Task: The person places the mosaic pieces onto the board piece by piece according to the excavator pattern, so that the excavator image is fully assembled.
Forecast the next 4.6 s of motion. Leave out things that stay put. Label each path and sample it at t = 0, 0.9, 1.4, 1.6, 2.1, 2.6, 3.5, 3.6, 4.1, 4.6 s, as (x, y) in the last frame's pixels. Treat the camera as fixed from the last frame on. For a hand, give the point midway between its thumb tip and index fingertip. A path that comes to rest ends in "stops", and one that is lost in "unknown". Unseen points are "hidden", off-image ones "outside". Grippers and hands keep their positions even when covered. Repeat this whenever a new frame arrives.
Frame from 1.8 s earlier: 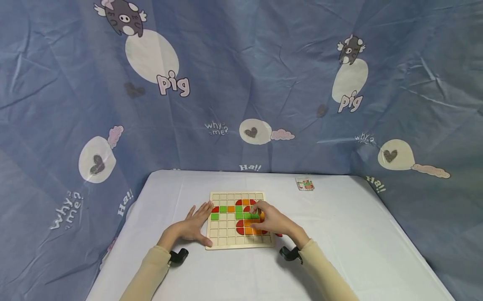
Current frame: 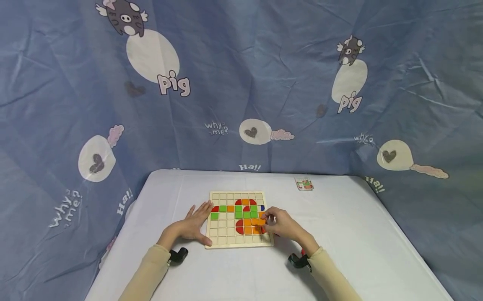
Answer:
orange square mosaic tile: (261, 222) (214, 224) stops
red quarter-circle mosaic tile: (277, 232) (277, 232) (277, 232) (277, 232) (277, 232) (277, 232) (277, 232) (277, 232) (278, 232) (250, 228)
right hand: (258, 223) (209, 224) (209, 225) (209, 224) (209, 224) (209, 224) (260, 229) (266, 231) (274, 233) (246, 230)

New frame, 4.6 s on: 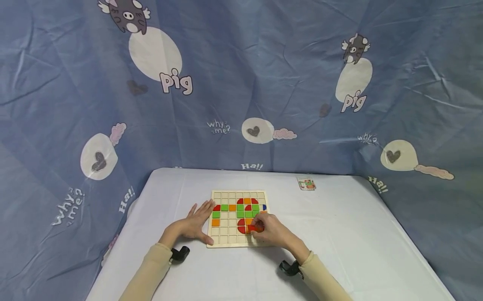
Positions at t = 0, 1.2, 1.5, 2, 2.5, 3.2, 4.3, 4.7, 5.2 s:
red quarter-circle mosaic tile: (252, 227) (215, 229) stops
red quarter-circle mosaic tile: (307, 253) (307, 253) (307, 253) (307, 253) (307, 253) (306, 247) (303, 240) (291, 235) (239, 230)
right hand: (248, 230) (209, 231) (210, 231) (213, 230) (264, 236) (298, 249) (297, 242) (285, 237) (235, 232)

